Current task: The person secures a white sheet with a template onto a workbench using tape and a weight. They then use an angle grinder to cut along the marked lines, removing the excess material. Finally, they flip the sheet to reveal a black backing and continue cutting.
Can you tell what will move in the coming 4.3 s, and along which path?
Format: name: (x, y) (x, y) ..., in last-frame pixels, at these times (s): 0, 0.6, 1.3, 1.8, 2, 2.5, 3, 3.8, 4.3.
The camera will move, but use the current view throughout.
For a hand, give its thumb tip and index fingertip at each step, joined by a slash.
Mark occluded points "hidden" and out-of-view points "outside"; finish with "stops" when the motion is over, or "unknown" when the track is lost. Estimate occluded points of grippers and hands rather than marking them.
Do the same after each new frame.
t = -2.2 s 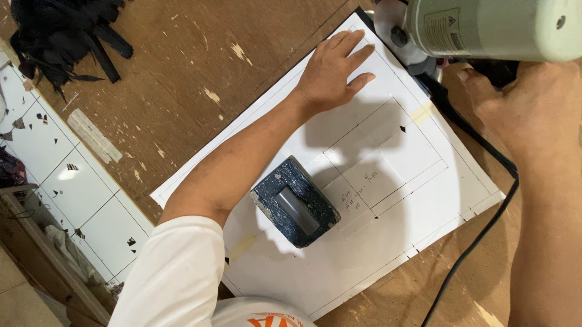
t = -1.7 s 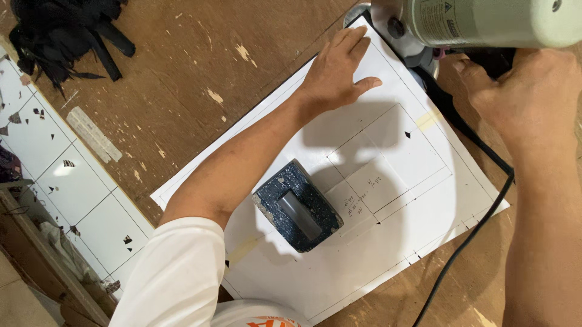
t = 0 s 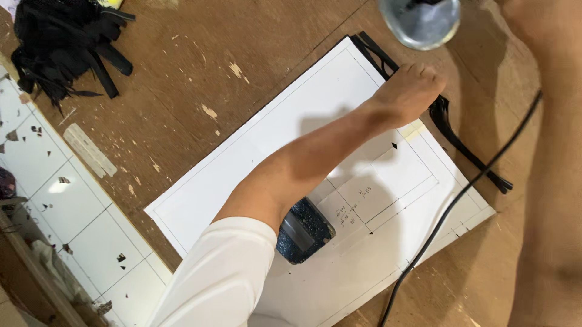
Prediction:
green electric rotary cutter: (436, 11) outside outside (576, 272) (579, 292) (533, 325) outside outside outside
black fabric offcut strip: (438, 107) (418, 81) (210, 61) (82, 49) hidden hidden hidden hidden hidden
left hand: (424, 91)/(440, 81) (402, 30)/(408, 21) unknown
right hand: (490, 1)/(502, 8) outside outside (572, 230)/(570, 238) (578, 257)/(576, 264) outside outside outside outside

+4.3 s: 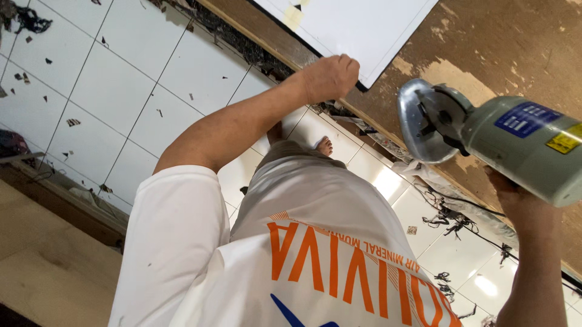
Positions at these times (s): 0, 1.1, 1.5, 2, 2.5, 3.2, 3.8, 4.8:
green electric rotary cutter: (491, 136) (461, 125) (464, 128) (450, 122) (445, 120) (438, 114) (439, 110) (434, 99)
left hand: (342, 73)/(338, 71) (345, 74)/(342, 70) (349, 67)/(347, 66) (342, 74)/(336, 75) (356, 77)/(352, 76) (357, 77)/(355, 77) (359, 77)/(357, 77) (341, 58)/(338, 58)
right hand: (488, 169)/(499, 164) (466, 152)/(472, 147) (467, 152)/(473, 149) (457, 149)/(463, 147) (452, 149)/(457, 148) (448, 145)/(453, 147) (449, 141)/(453, 144) (447, 131)/(451, 135)

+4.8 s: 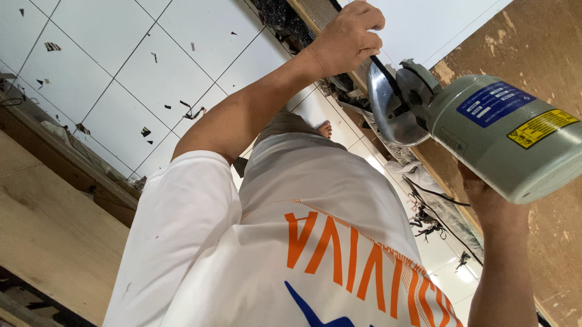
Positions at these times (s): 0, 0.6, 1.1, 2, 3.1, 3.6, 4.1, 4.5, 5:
green electric rotary cutter: (461, 116) (456, 105) (455, 104) (457, 94) (452, 94) (451, 102) (449, 107) (447, 102) (442, 103)
left hand: (378, 49)/(374, 48) (381, 51)/(376, 52) (372, 36)/(368, 33) (383, 41)/(381, 39) (380, 39)/(380, 35) (369, 29)/(372, 26) (374, 44)/(374, 41) (374, 47)/(375, 46) (364, 38)/(365, 31)
right hand: (465, 152)/(468, 156) (462, 143)/(461, 145) (460, 142)/(459, 147) (457, 136)/(458, 141) (455, 136)/(455, 135) (452, 139)/(452, 142) (453, 143)/(450, 147) (448, 143)/(448, 144) (443, 142)/(447, 143)

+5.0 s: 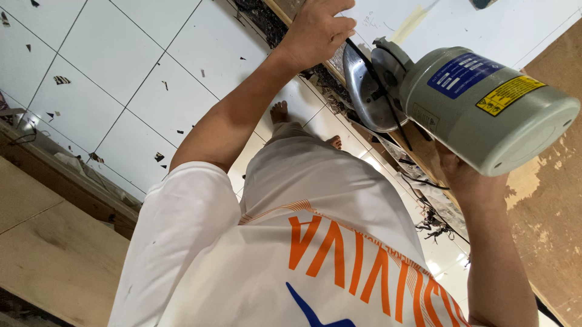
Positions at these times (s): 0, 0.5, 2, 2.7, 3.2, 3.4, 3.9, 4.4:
left hand: (351, 32)/(352, 25) (360, 38)/(359, 35) (351, 29)/(353, 23) (361, 32)/(362, 29) (362, 21)/(372, 20) (366, 28)/(375, 23) (369, 43)/(377, 40) (373, 46)/(378, 47)
right hand: (439, 131)/(444, 131) (442, 131)/(446, 134) (438, 131)/(444, 129) (444, 129)/(448, 122) (444, 128)/(450, 121) (441, 127)/(448, 122) (438, 136)/(446, 130) (439, 133)/(442, 131)

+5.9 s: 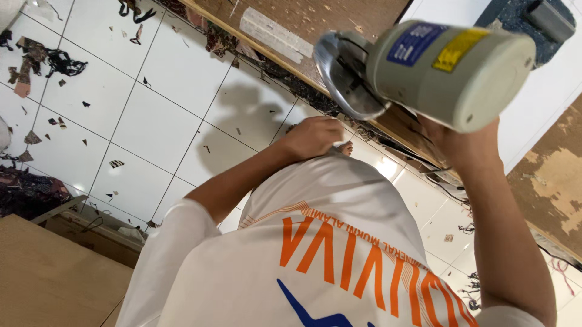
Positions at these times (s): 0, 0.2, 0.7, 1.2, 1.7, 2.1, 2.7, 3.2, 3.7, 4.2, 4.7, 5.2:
green electric rotary cutter: (405, 71) (404, 58) (380, 36) (394, 52) (487, 195) outside outside outside outside outside outside outside
blue weight with handle: (529, 25) (529, 25) (529, 25) (529, 25) (529, 25) (529, 25) (529, 25) (527, 33) (535, 30) outside outside outside
thin black fabric offcut strip: (393, 107) (393, 107) (411, 118) (367, 177) hidden hidden hidden hidden hidden hidden hidden hidden
left hand: (336, 140)/(336, 139) (373, 140)/(390, 129) (392, 135)/(400, 126) (340, 177)/(343, 170) (291, 216)/(286, 213) (307, 174)/(298, 175) (464, 73)/(458, 70) (516, 51)/(540, 8) (501, 49)/(561, 13) outside outside (415, 42)/(404, 11)
right hand: (420, 107)/(423, 93) (421, 101)/(426, 92) (412, 105)/(425, 96) (430, 135)/(440, 129) (519, 263)/(528, 252) outside outside outside outside outside outside outside

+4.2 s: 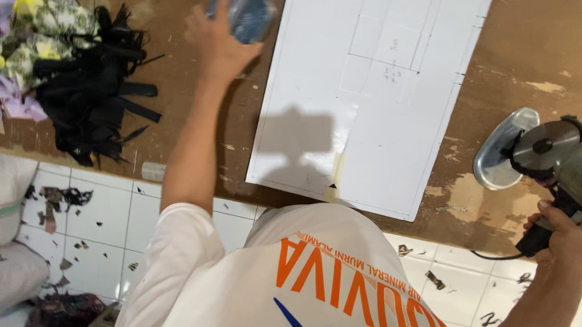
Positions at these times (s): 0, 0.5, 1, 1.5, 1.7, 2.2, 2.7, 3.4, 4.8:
green electric rotary cutter: (558, 163) (555, 162) (576, 148) (534, 124) stops
blue weight with handle: (244, 15) (215, 22) (206, 41) stops
white paper template: (364, 82) (364, 82) (364, 82) (364, 82) (364, 82) (363, 86) (367, 89) (363, 82) (142, 119)
left hand: (257, 48)/outside (236, 42)/outside (281, 127)/(261, 110) (287, 133)/(269, 114) (314, 171)/(307, 143) (324, 198)/(321, 171) (317, 186)/(317, 172) (275, 167)/(278, 145) (188, 218)/(182, 206)
right hand: (540, 209)/(544, 210) (541, 209)/(543, 211) (549, 209)/outside (405, 178)/(421, 173) (400, 179)/(419, 171) (412, 177)/(412, 173) (414, 177)/(415, 171) (409, 178)/(413, 161) (220, 181)/(208, 155)

